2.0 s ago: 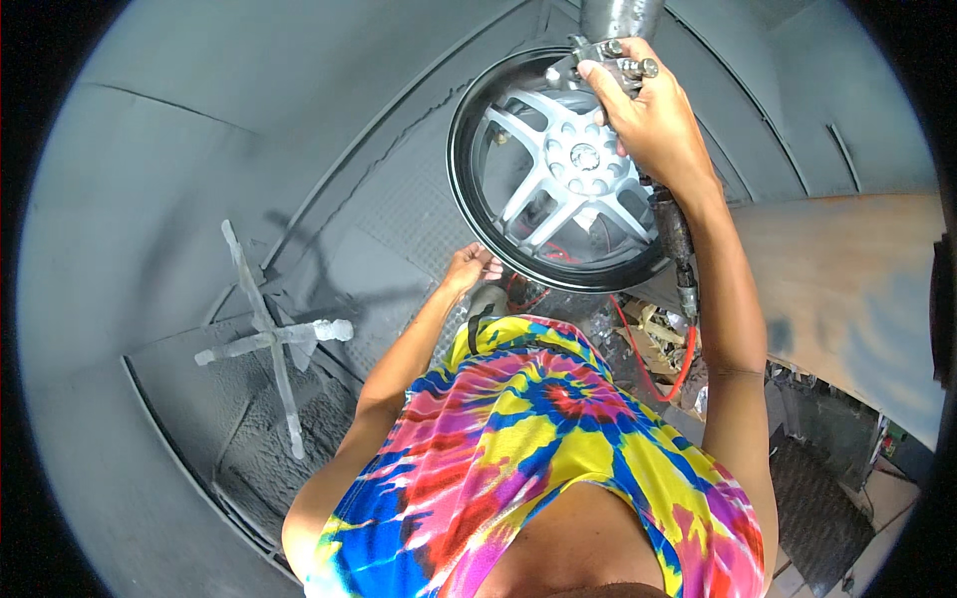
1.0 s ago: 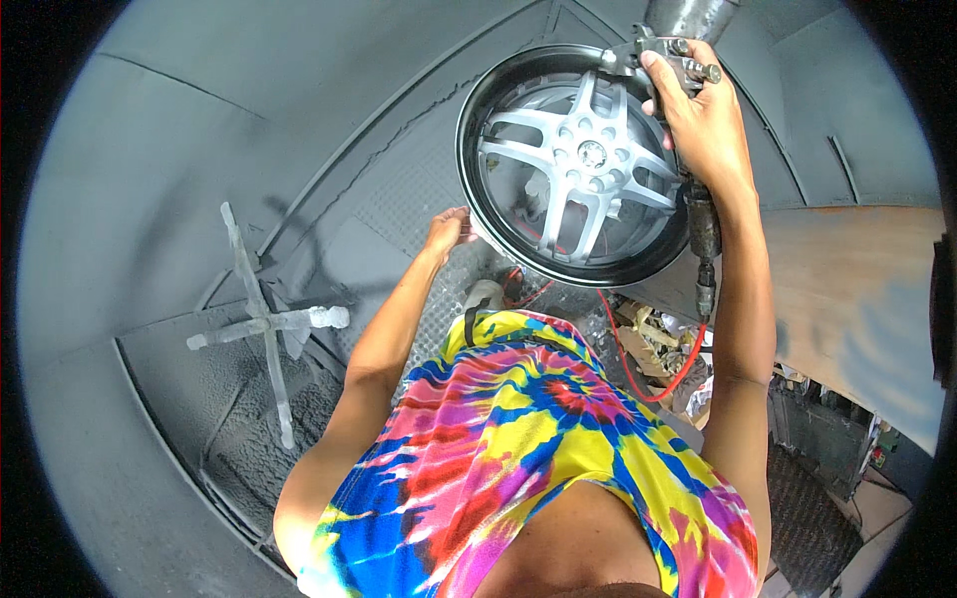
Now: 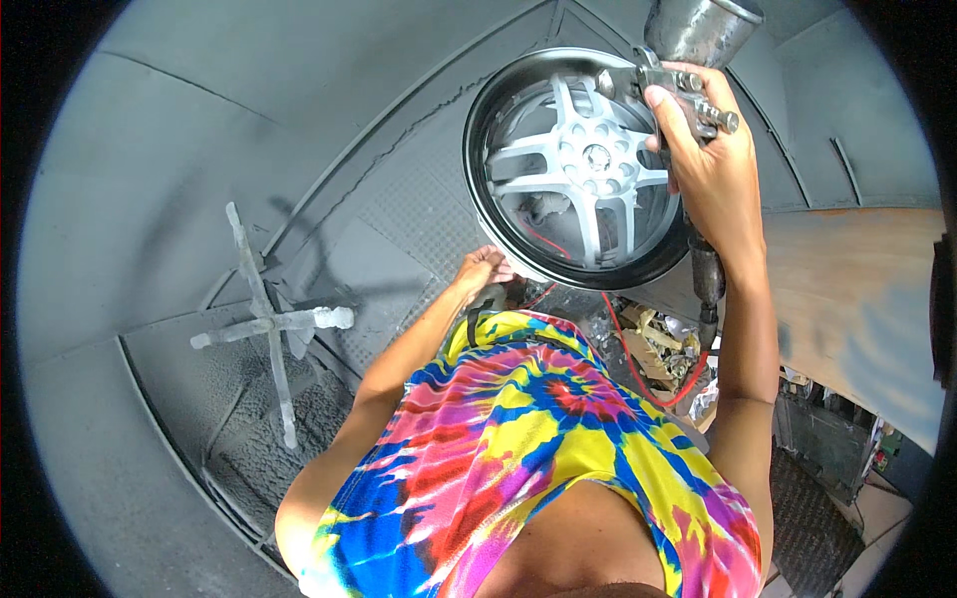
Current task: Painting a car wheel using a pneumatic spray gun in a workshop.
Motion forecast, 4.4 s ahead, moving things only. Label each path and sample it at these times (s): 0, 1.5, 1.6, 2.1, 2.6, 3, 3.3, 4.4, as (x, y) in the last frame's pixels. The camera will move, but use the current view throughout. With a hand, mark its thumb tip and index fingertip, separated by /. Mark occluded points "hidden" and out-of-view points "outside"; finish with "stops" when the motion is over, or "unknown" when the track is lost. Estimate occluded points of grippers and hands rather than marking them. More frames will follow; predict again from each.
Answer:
metal spray gun with red air hose: (665, 87) (696, 110) (679, 123) (627, 100) (600, 163) (658, 102) (654, 119) (640, 207)
black-rimmed silver car wheel: (586, 164) (590, 167) (590, 167) (596, 171) (598, 175) stops
left hand: (501, 251)/(508, 254) (472, 217)/(484, 221) (476, 225)/(487, 227) (501, 268)/(509, 266) (468, 221)/(476, 220) (480, 226)/(485, 225) (483, 226)/(487, 226) (528, 285)/(530, 288)
right hand: (653, 99)/(661, 86) (682, 119)/(694, 109) (668, 133)/(678, 121) (612, 118)/(628, 101) (589, 175)/(600, 157) (640, 111)/(658, 100) (638, 129)/(647, 117) (640, 219)/(643, 191)

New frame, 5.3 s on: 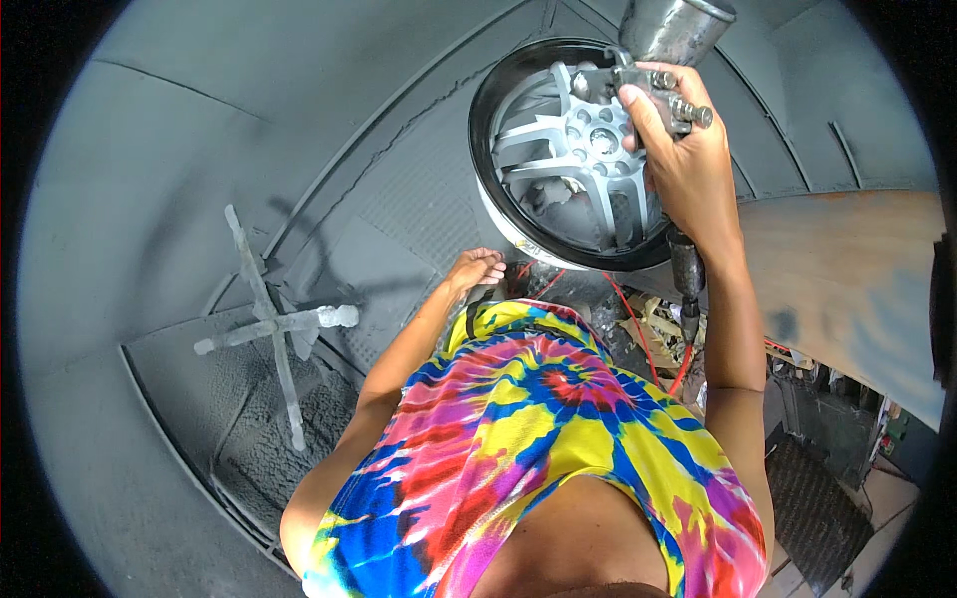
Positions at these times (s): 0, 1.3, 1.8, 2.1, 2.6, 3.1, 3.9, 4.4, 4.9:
metal spray gun with red air hose: (646, 85) (733, 259) (641, 287) (630, 299) (626, 306) (625, 301) (577, 7) outside outside
black-rimmed silver car wheel: (592, 151) (496, 88) stops
left hand: (497, 256)/(500, 259) (535, 269)/(537, 267) (658, 325)/(653, 310) (643, 324)/(642, 310) (622, 345)/(610, 312) (604, 334)/(627, 321) (603, 145)/(591, 138) (535, 22)/(529, 27) (407, 70)/(424, 74)
right hand: (627, 97)/(636, 85) (717, 270)/(737, 252) (630, 311)/(653, 287) (619, 320)/(642, 291) (613, 326)/(637, 303) (604, 334)/(622, 311) (557, 8)/outside outside outside

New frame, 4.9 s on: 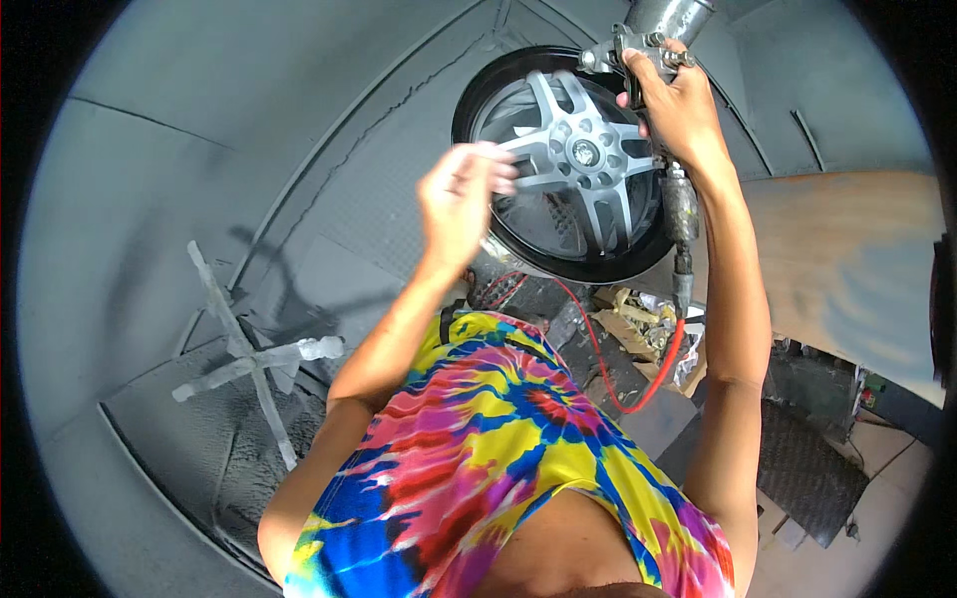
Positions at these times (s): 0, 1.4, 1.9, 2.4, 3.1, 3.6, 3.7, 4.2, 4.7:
metal spray gun with red air hose: (639, 54) (632, 29) (706, 52) (766, 140) (783, 266) (743, 326) (738, 338) (681, 244) (622, 139)
black-rimmed silver car wheel: (574, 161) (583, 157) (575, 157) (563, 151) (544, 137) (539, 133) (542, 133) (556, 141) (576, 156)
left hand: (490, 154)/(507, 158) (502, 275)/(507, 269) (478, 240)/(485, 243) (437, 198)/(448, 195) (426, 194)/(435, 195) (466, 232)/(470, 235) (460, 226)/(466, 229) (465, 222)/(478, 230) (447, 199)/(457, 206)
right hand: (625, 56)/(631, 59) (616, 29)/(623, 26) (720, 34)/(719, 35) (779, 118)/(777, 128) (778, 261)/(783, 256) (733, 337)/(742, 321) (729, 345)/(740, 325) (672, 262)/(678, 230) (611, 152)/(625, 126)

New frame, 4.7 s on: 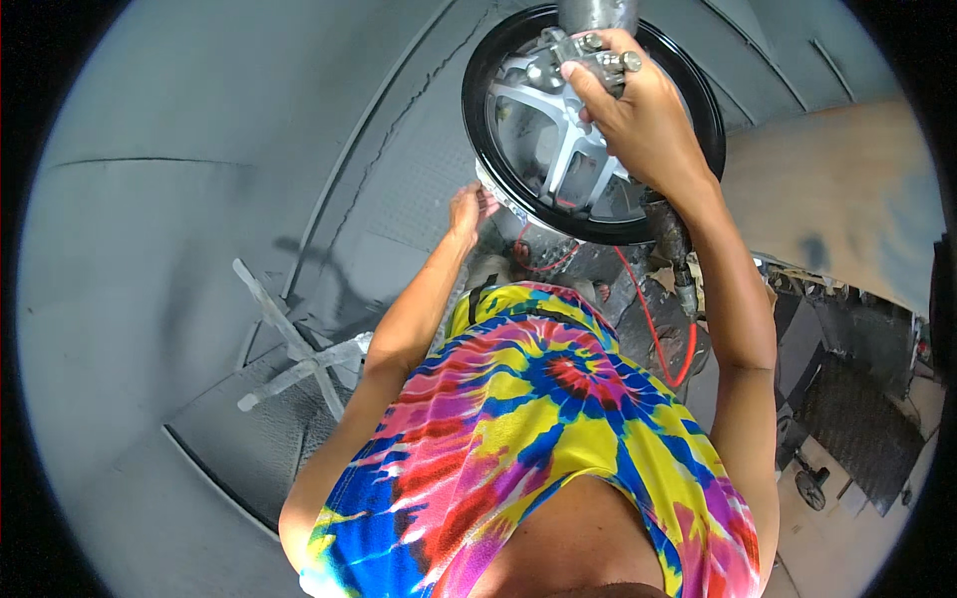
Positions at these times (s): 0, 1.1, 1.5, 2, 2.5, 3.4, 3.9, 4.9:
metal spray gun with red air hose: (580, 60) (624, 88) (689, 46) (633, 73) (567, 99) (593, 64) (594, 14) (584, 9)
black-rimmed silver car wheel: (594, 123) (600, 126) (601, 126) (604, 125) (613, 130) (615, 130) stops
left hand: (476, 181)/(488, 187) (498, 197)/(507, 200) (500, 197)/(510, 202) (507, 206)/(517, 210) (527, 241)/(532, 240) (480, 165)/(491, 167) (487, 169)/(494, 171) (490, 168)/(498, 170)
right hand: (571, 71)/(583, 51) (618, 100)/(622, 81) (674, 49)/(682, 39) (632, 84)/(637, 69) (558, 115)/(560, 88) (581, 81)/(595, 61) (575, 16)/outside (562, 16)/(576, 11)

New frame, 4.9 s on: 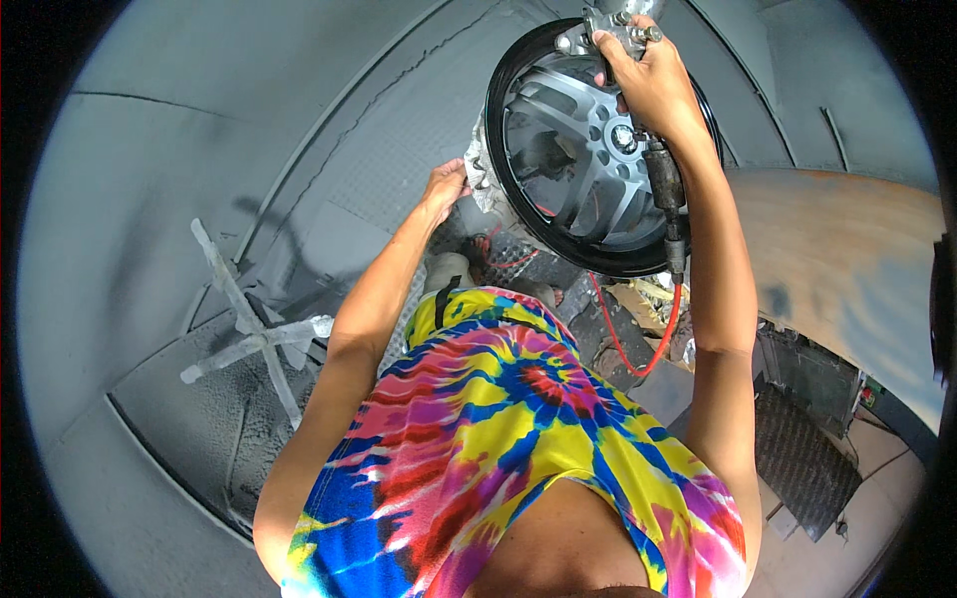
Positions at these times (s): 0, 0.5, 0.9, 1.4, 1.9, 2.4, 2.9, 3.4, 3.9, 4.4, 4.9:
metal spray gun with red air hose: (612, 34) (672, 38) (673, 45) (603, 65) (611, 70) (655, 41) (655, 39) (632, 38) (694, 42) (664, 80) (597, 99)
left hand: (472, 163)/(479, 167) (471, 170)/(481, 173) (482, 213)/(491, 210) (467, 163)/(474, 165) (477, 164)/(481, 166) (482, 171)/(485, 169) (480, 170)/(485, 169) (479, 171)/(483, 170) (481, 172)/(485, 172) (505, 236)/(512, 231) (466, 182)/(472, 180)
right hand: (592, 35)/(602, 34) (654, 32)/(678, 31) (657, 45)/(670, 46) (593, 76)/(604, 72) (604, 77)/(614, 74) (642, 38)/(657, 37) (642, 34)/(660, 29) (618, 40)/(623, 43) (679, 40)/(700, 36) (660, 87)/(665, 75) (590, 109)/(602, 93)

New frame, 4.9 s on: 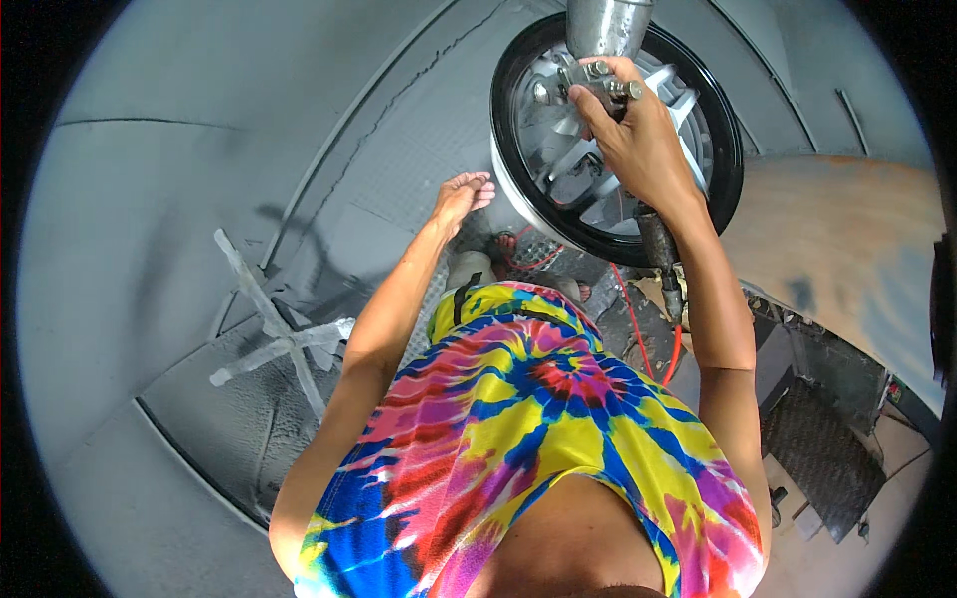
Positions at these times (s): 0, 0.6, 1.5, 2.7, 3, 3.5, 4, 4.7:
metal spray gun with red air hose: (586, 85) (600, 115) (647, 145) (674, 49) (675, 89) (723, 218) (722, 251) (705, 246)
black-rimmed silver car wheel: (616, 139) (614, 142) (613, 136) (613, 128) (612, 130) (604, 135) (567, 112) (561, 103)
left hand: (480, 180)/(487, 178) (475, 158)/(482, 162) (484, 199)/(486, 198) (494, 165)/(497, 163) (494, 168)/(497, 167) (501, 199)/(505, 204) (455, 176)/(461, 179) (471, 198)/(481, 203)
right hand: (579, 95)/(591, 79) (586, 128)/(598, 102) (639, 158)/(645, 132) (661, 49)/(667, 42) (664, 98)/(671, 79) (712, 235)/(727, 215) (713, 260)/(727, 250) (694, 255)/(711, 243)

